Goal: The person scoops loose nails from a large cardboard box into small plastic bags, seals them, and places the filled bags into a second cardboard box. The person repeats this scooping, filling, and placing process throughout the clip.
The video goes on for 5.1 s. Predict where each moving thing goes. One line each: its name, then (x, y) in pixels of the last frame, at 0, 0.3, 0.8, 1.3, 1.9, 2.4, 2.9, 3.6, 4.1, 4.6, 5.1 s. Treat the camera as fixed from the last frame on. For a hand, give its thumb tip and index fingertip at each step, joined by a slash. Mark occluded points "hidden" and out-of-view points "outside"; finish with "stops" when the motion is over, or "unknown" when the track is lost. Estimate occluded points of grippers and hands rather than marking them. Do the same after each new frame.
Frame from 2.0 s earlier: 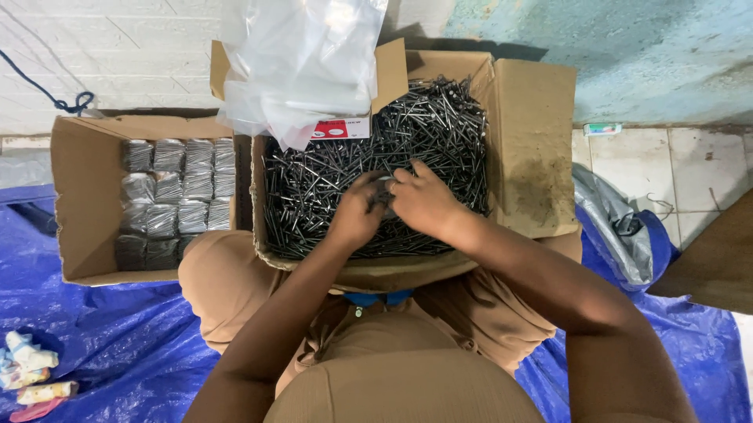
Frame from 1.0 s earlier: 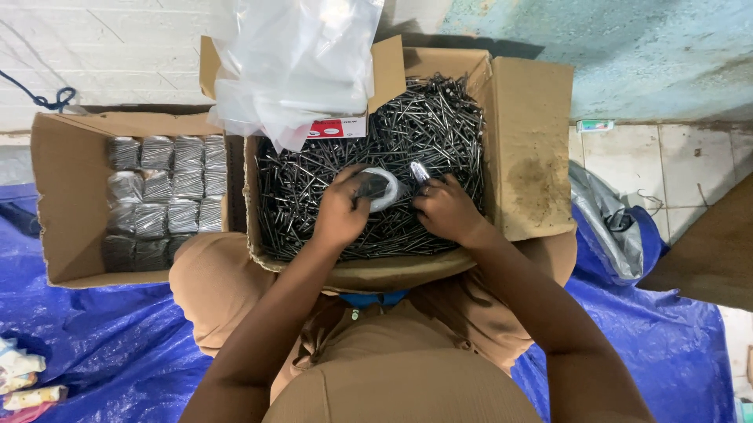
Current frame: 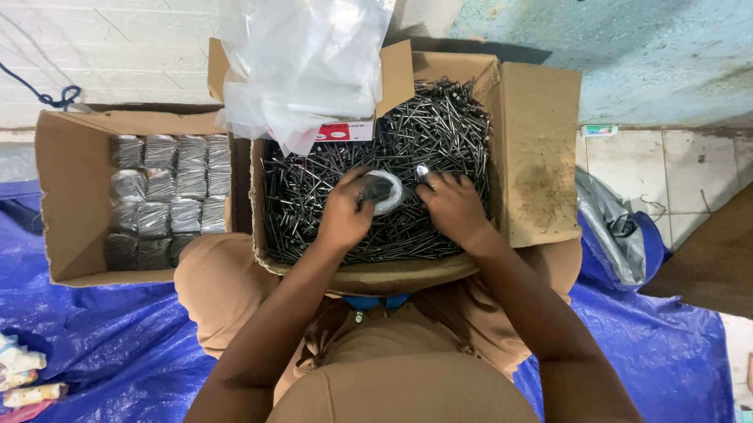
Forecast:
left hand: (368, 199)/(382, 179) (365, 196)/(381, 182) (376, 199)/(386, 195) (370, 198)/(385, 183) (365, 199)/(381, 178) (373, 206)/(388, 187) (372, 209)/(390, 194) (375, 206)/(386, 199) stops
right hand: (429, 204)/(422, 188) (463, 180)/(456, 170) (393, 199)/(391, 199) (418, 189)/(416, 182) (423, 207)/(423, 201) (452, 203)/(447, 192) (411, 189)/(404, 180) (382, 212)/(382, 196) (414, 185)/(402, 180) (428, 212)/(425, 201) (436, 191)/(436, 181)

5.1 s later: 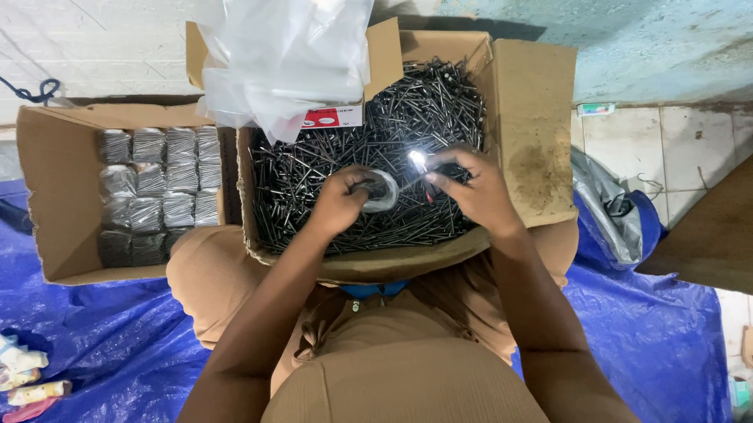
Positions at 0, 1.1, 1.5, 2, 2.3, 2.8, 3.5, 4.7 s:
small clear plastic bag of nails: (378, 190) (371, 190) (371, 187) (372, 190) (383, 189) (390, 205) (391, 205) (381, 196)
left hand: (362, 192)/(377, 187) (353, 182)/(363, 173) (353, 182)/(368, 174) (360, 189)/(373, 183) (366, 190)/(384, 183) (375, 207)/(396, 197) (372, 209)/(396, 198) (371, 201)/(385, 191)
right hand: (429, 178)/(428, 168) (380, 159)/(383, 153) (377, 165)/(378, 158) (399, 197)/(382, 201) (417, 189)/(396, 188) (406, 181)/(401, 157) (393, 159)/(386, 155) (393, 195)/(389, 200)

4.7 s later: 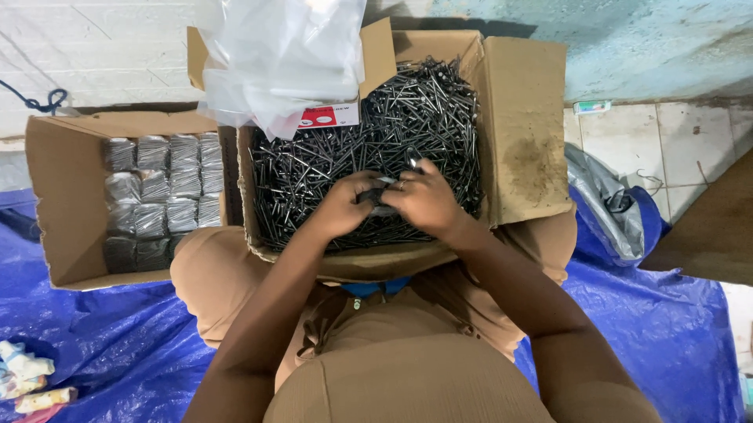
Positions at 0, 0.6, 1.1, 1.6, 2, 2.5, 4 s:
right hand: (393, 196)/(388, 201) (404, 159)/(401, 149) (414, 154)/(403, 143) (416, 159)/(415, 131) (397, 183)/(400, 169) (390, 198)/(395, 197) (406, 173)/(405, 167)

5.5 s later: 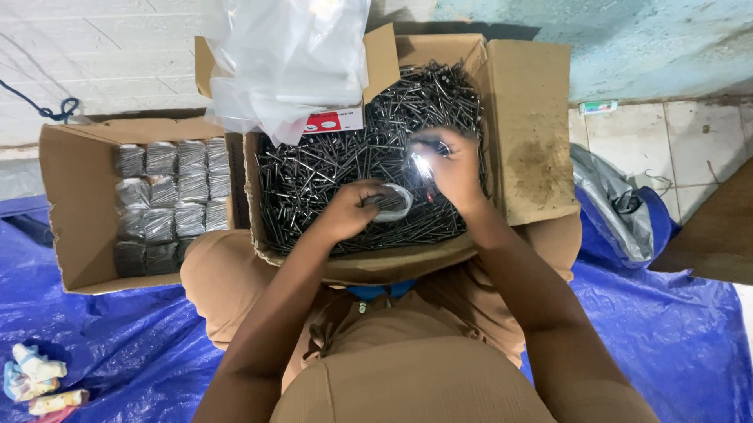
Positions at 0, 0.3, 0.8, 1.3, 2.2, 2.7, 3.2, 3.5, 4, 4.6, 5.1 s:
right hand: (408, 147)/(411, 140) (388, 200)/(390, 198) (393, 205)/(394, 203) (391, 164)/(386, 153) (397, 205)/(396, 202) (416, 171)/(412, 165) (414, 169)/(410, 157) (427, 155)/(426, 146) (437, 164)/(437, 156) (397, 189)/(396, 194) (401, 212)/(394, 212)

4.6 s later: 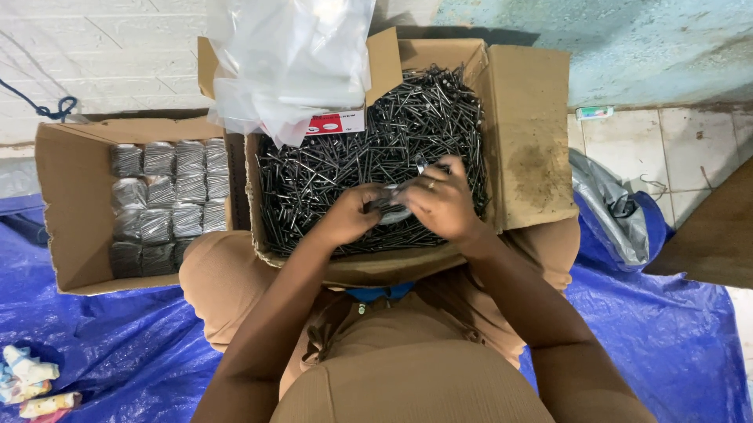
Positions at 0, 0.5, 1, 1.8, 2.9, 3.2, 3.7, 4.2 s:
right hand: (399, 192)/(399, 197) (402, 215)/(395, 215) (397, 156)/(393, 142) (399, 206)/(397, 201) (410, 168)/(402, 156) (430, 153)/(438, 141) (396, 208)/(400, 202) (433, 178)/(428, 173)

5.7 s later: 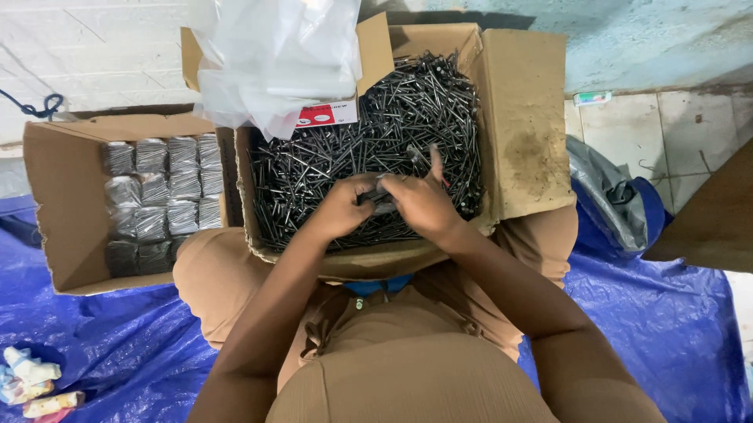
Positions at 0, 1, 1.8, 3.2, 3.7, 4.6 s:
left hand: (374, 203)/(384, 196) (372, 208)/(391, 194) (373, 204)/(386, 190) (373, 213)/(391, 196) (372, 206)/(387, 186) (362, 196)/(378, 178)
right hand: (400, 194)/(388, 185) (400, 149)/(395, 146) (388, 199)/(386, 203) (433, 163)/(433, 155) (405, 182)/(415, 156) (399, 194)/(396, 155)

